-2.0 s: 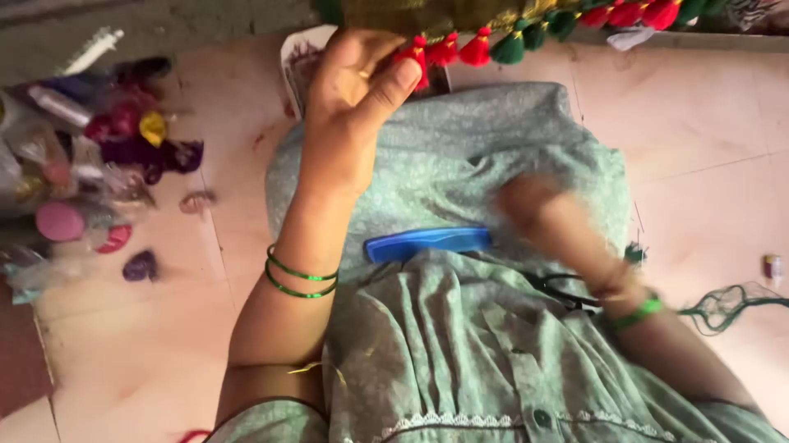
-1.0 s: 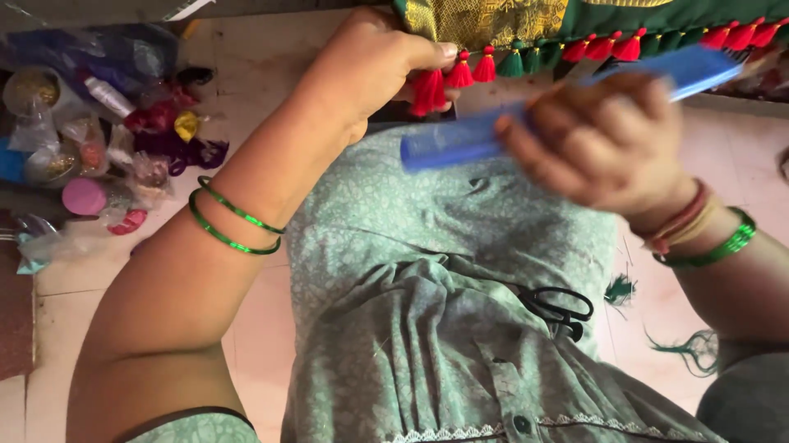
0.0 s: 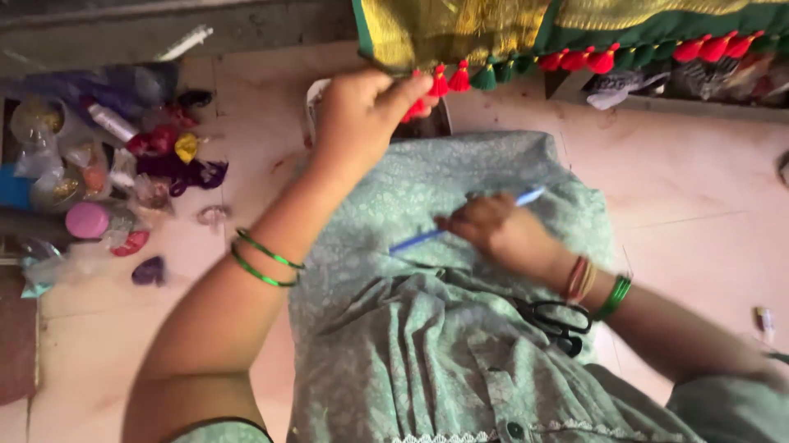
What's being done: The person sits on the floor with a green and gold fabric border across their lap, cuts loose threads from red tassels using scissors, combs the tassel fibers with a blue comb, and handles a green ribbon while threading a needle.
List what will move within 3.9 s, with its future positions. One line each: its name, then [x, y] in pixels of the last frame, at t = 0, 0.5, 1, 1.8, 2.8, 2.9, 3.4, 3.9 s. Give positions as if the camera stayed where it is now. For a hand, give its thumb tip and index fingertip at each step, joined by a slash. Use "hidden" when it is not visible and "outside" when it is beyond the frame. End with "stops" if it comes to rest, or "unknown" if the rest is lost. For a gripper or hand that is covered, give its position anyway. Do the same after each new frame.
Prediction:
blue comb: [466, 221] [437, 214] stops
black-handled scissors: [542, 319] [532, 308] [578, 310] [562, 152] [545, 162] [573, 215] [548, 315] [548, 315]
green and gold fabric with tassels: [542, 27] [542, 12] [530, 24] [531, 24] [535, 23] [535, 23] [526, 30] [512, 35]
left hand: [423, 83]/[424, 99] [454, 57]/[453, 60] [376, 51]/[376, 54] [405, 105]/[420, 102] [377, 113]/[365, 65] [385, 109]/[373, 62] [403, 80]/[399, 62] [409, 82]/[411, 72]
right hand: [466, 236]/[440, 221] [550, 355]/[526, 313] [609, 346]/[602, 314] [587, 224]/[612, 175] [587, 223]/[619, 196] [593, 254]/[610, 235] [462, 223]/[447, 189] [516, 202]/[513, 192]

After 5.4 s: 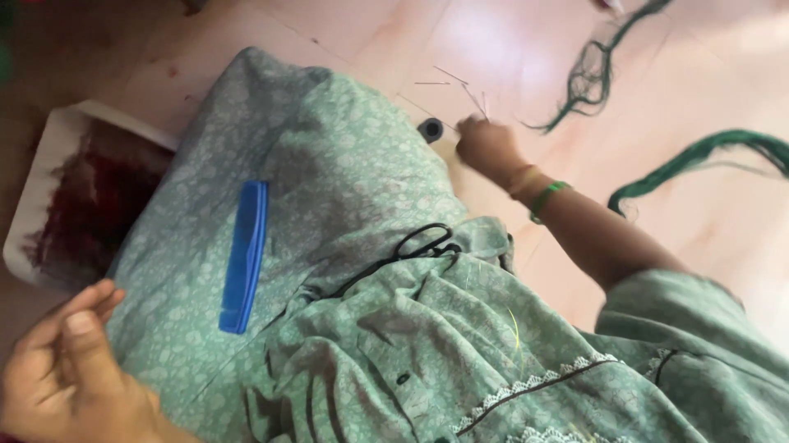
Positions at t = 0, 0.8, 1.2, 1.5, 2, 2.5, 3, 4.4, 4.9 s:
small dark green thread bundle: hidden [225, 265] [107, 314] [112, 363] [79, 400] outside outside [29, 356] hidden
left hand: [85, 323]/[102, 307] [264, 267]/[249, 265] outside outside outside outside outside [10, 367]/[36, 342] outside
right hand: [463, 143]/[464, 140] [191, 240]/[191, 234] [98, 283]/[114, 283] [83, 330]/[72, 343] [45, 358]/[26, 359] [52, 419]/[53, 401] outside [14, 378]/[28, 358] [56, 323]/[48, 322]

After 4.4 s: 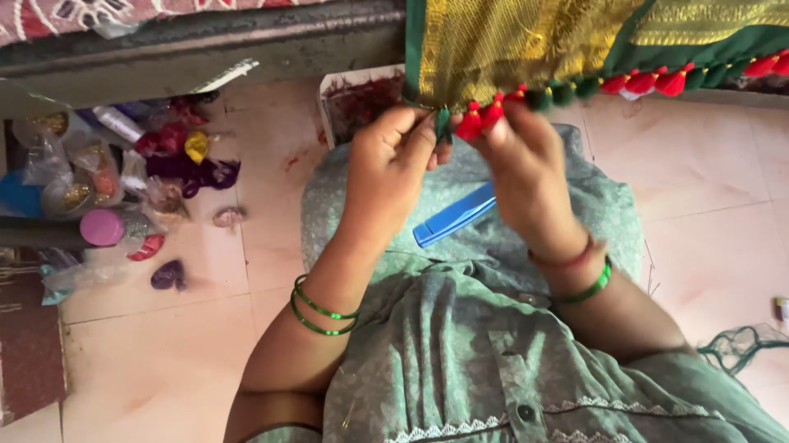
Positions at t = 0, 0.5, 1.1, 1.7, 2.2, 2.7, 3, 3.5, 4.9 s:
green and gold fabric with tassels: [586, 42] [591, 35] [590, 44] [524, 81] [483, 67] [529, 61] [544, 54] [520, 57] [528, 52]
gold thread: hidden hidden hidden hidden hidden [538, 205] [671, 280] hidden [525, 211]
left hand: [434, 120]/[452, 124] [463, 107]/[463, 104] [456, 111]/[448, 97] [449, 90]/[413, 123] [425, 107]/[418, 100] [450, 112]/[442, 97] [456, 112]/[455, 98] [445, 119]/[443, 112] [443, 108]/[436, 99]
right hand: [491, 131]/[478, 128] [458, 127]/[447, 121] [473, 110]/[464, 87] [604, 263]/[576, 262] [671, 410]/[635, 429] [580, 211]/[563, 223] [701, 240]/[664, 253] unknown

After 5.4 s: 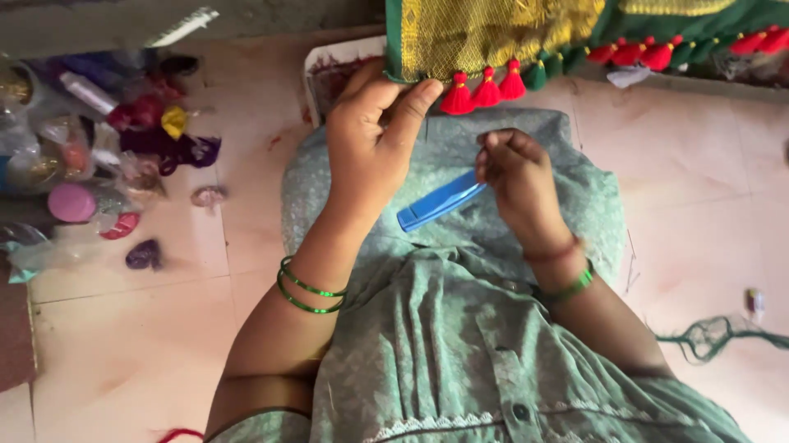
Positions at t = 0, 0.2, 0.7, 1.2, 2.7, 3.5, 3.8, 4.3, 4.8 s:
green and gold fabric with tassels: [555, 27] [560, 17] [563, 19] [576, 20] [564, 15] [601, 28] outside [669, 15] [690, 10]
small dark green thread bundle: hidden hidden hidden hidden hidden hidden [452, 147] [460, 109] [443, 101]
gold thread: [475, 170] [459, 158] [461, 144] hidden [483, 149] [486, 133] [487, 125] [455, 105] [452, 91]
left hand: [435, 83]/[429, 77] [441, 82]/[444, 82] [425, 78]/[431, 97] [427, 76]/[435, 93] [416, 63]/[422, 82] [450, 102]/[439, 121] [464, 135]/[451, 142] [457, 122]/[464, 107] [442, 105]/[440, 99]
right hand: [495, 140]/[486, 143] [477, 159]/[463, 164] [500, 166]/[492, 169] [659, 159]/[633, 157] [543, 180]/[541, 172] [511, 199]/[503, 152] [527, 125]/[517, 109] [464, 95]/[436, 85] [465, 66]/[452, 53]

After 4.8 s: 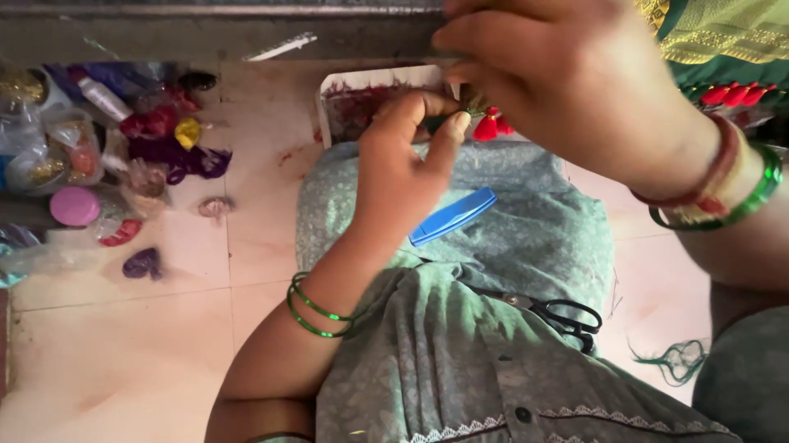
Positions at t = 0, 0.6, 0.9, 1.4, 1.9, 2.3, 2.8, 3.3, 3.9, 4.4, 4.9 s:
green and gold fabric with tassels: [690, 39] [630, 37] [659, 39] [611, 30] [635, 48] [596, 31] [579, 31] [581, 29] [574, 36] [574, 34] [567, 36]
small dark green thread bundle: [464, 116] [452, 117] [452, 119] [452, 122] [450, 119] [448, 117] [439, 127] [435, 122] hidden hidden hidden
gold thread: [473, 106] [466, 111] [462, 113] [457, 117] [461, 122] [464, 126] [443, 118] [433, 113] [441, 125] [448, 135] [437, 133]
left hand: [461, 119]/[459, 114] [450, 128]/[447, 127] [448, 125]/[453, 108] [445, 136]/[445, 125] [447, 134]/[444, 128] [447, 129]/[443, 122] [445, 133]/[427, 125] [419, 116]/[410, 109] [451, 144]/[447, 134] [438, 143]/[433, 138] [432, 140]/[426, 143]
right hand: [489, 83]/[478, 71] [506, 133]/[472, 128] [463, 91]/[461, 85] [502, 129]/[497, 114] [451, 106]/[438, 99] [467, 106]/[475, 92] [461, 114]/[456, 119] [454, 117]/[457, 119] [464, 133]/[472, 127] [460, 126]/[457, 100] [457, 130]/[453, 124]

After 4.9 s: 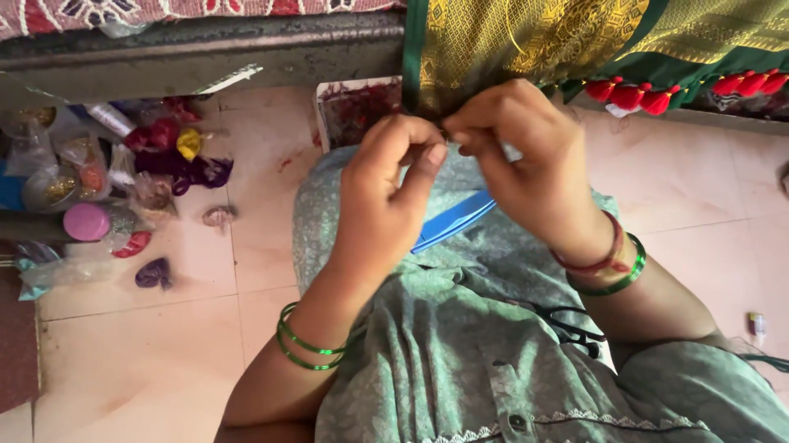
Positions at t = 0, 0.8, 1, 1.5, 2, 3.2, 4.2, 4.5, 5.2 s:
black-handled scissors: [555, 317] [555, 317] [555, 317] [555, 317] [555, 317] [555, 317] hidden hidden [532, 315]
small dark green thread bundle: hidden [441, 126] [440, 130] [437, 141] [448, 131] hidden [454, 149] [454, 149] [426, 103]
gold thread: [446, 138] [447, 132] [452, 128] [437, 135] [450, 133] hidden [459, 141] [448, 145] [408, 98]
left hand: [441, 145]/[434, 147] [452, 168]/[442, 158] [425, 142]/[458, 125] [419, 131]/[405, 136] [434, 147]/[427, 146] [434, 144]/[425, 145] [433, 129]/[419, 146] [414, 140]/[404, 147] [397, 105]/[389, 105]
right hand: [467, 135]/[463, 129] [460, 149]/[460, 140] [472, 143]/[468, 133] [483, 144]/[458, 133] [485, 155]/[477, 139] [472, 134]/[467, 126] [503, 142]/[511, 136] [487, 157]/[490, 157] [537, 328]/[523, 309]

